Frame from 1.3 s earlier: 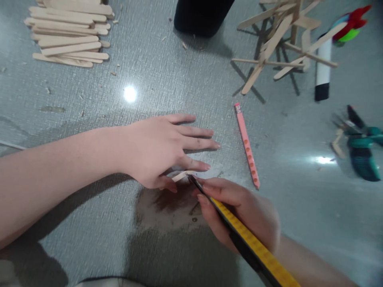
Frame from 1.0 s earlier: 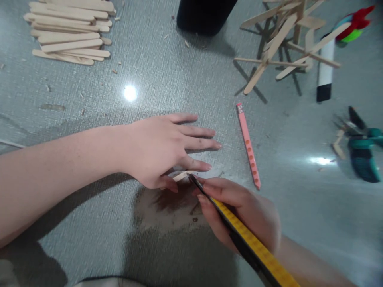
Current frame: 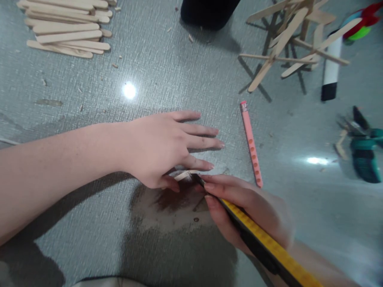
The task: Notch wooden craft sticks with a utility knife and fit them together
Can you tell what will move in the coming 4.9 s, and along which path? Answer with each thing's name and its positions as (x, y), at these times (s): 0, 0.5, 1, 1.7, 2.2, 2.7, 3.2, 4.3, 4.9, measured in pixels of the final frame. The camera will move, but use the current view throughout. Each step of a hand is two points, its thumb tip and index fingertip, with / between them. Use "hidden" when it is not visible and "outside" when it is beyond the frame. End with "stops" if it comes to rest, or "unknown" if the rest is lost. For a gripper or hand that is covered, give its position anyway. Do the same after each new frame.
yellow and black utility knife: (257, 238) (248, 238) (245, 238) (243, 241) (246, 243) (253, 243) (245, 248) (243, 244) (245, 244)
right hand: (210, 194)/(202, 190) (205, 196)/(197, 192) (206, 196)/(201, 198) (205, 197)/(200, 198) (202, 197)/(198, 194) (205, 198)/(200, 199) (203, 200)/(198, 207) (203, 202)/(197, 206) (201, 195)/(197, 212)

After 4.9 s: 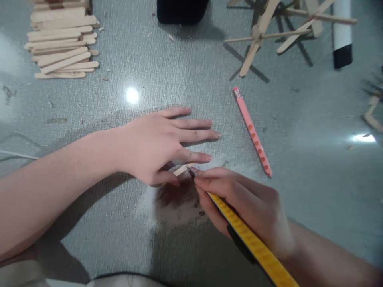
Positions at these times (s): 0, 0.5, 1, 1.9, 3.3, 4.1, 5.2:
yellow and black utility knife: (243, 233) (237, 229) (256, 230) hidden (254, 220) (250, 220) (240, 222)
left hand: (177, 182)/(208, 162) (179, 182)/(208, 162) (178, 183)/(206, 161) (178, 183)/(206, 160) (181, 189)/(206, 157) (185, 180)/(206, 158) (187, 177)/(205, 158)
right hand: (198, 189)/(195, 205) (199, 187)/(209, 224) (204, 191)/(197, 187) unknown

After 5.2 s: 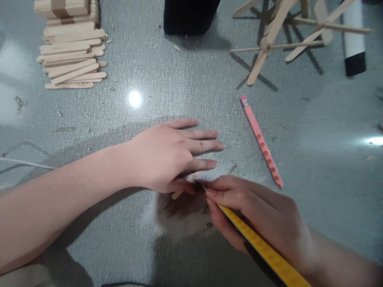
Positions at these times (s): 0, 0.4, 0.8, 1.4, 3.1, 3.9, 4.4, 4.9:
yellow and black utility knife: (254, 240) (262, 238) (247, 238) (261, 237) hidden (318, 251) (326, 257) (317, 262)
wooden craft stick: (186, 184) (186, 184) (186, 185) (186, 185) (189, 187) (195, 182) (196, 187) (189, 185)
left hand: (194, 186)/(212, 167) (195, 187)/(212, 167) (194, 186)/(212, 167) (193, 187)/(213, 168) (189, 178)/(190, 181) (185, 196)/(206, 177) (185, 192)/(215, 185) (186, 197)/(212, 182)
right hand: (210, 199)/(213, 216) (212, 196)/(207, 204) (210, 200)/(208, 211) (212, 193)/(216, 208) unknown

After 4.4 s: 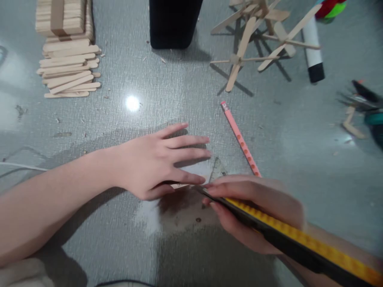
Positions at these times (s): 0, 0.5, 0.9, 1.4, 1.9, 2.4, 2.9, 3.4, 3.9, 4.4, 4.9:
yellow and black utility knife: (281, 235) (275, 240) (246, 233) (230, 232) (226, 233) (230, 231) (223, 232) (229, 233) (228, 232) (236, 234) (261, 235)
wooden craft stick: (184, 185) (179, 183) (178, 183) (178, 183) (179, 183) (178, 183) (179, 183) (179, 183) (179, 183) (179, 183) (176, 179)
left hand: (174, 190)/(202, 183) (176, 195)/(199, 180) (176, 194)/(205, 174) (175, 194)/(204, 177) (174, 193)/(203, 176) (174, 193)/(204, 176) (175, 193)/(204, 177) (176, 194)/(203, 175) (174, 194)/(204, 175) (174, 196)/(203, 176) (179, 194)/(189, 171)
right hand: (215, 197)/(208, 197) (217, 203)/(208, 204) (200, 192)/(190, 193) (196, 198)/(188, 200) (199, 200)/(186, 201) (198, 197)/(188, 196) (193, 195)/(184, 197) (197, 198)/(191, 200) (195, 195)/(188, 196) (198, 197)/(190, 196) unknown

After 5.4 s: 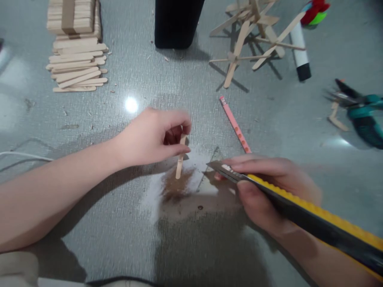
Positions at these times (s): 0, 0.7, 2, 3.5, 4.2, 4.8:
yellow and black utility knife: (287, 207) (264, 204) (243, 213) hidden (246, 211) (246, 213)
wooden craft stick: (181, 156) (184, 165) stops
left hand: (185, 150)/(183, 141) (183, 152)/(182, 156) (184, 155)/(179, 162) (178, 152)/(177, 163) (179, 152)/(176, 165) (176, 152)/(176, 163)
right hand: (233, 180)/(230, 174) (213, 175)/(206, 170) (199, 178)/(192, 176) unknown

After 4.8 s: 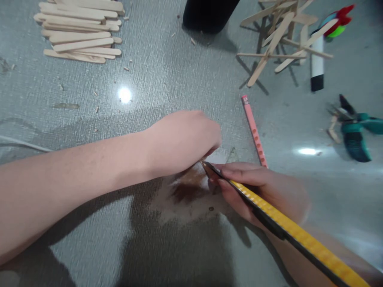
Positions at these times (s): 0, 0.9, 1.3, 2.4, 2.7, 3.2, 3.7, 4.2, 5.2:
yellow and black utility knife: (275, 219) (287, 226) (279, 221) (358, 203) outside (359, 198) (342, 201) (325, 205) (287, 216)
wooden craft stick: (203, 163) (204, 164) (204, 163) (218, 150) (227, 140) (203, 146) (211, 156) (209, 159) (202, 159)
left hand: (192, 148)/(191, 161) (189, 145)/(191, 159) (188, 148)/(190, 160) (202, 159)/(216, 157) (205, 152)/(230, 153) (209, 138)/(227, 136) (205, 143)/(205, 154) (196, 141)/(201, 157) (191, 146)/(192, 154)
right hand: (219, 181)/(210, 176) (226, 181)/(220, 184) (220, 177)/(210, 178) (294, 169)/(321, 163) (310, 164)/(335, 160) (285, 161)/(302, 158) unknown

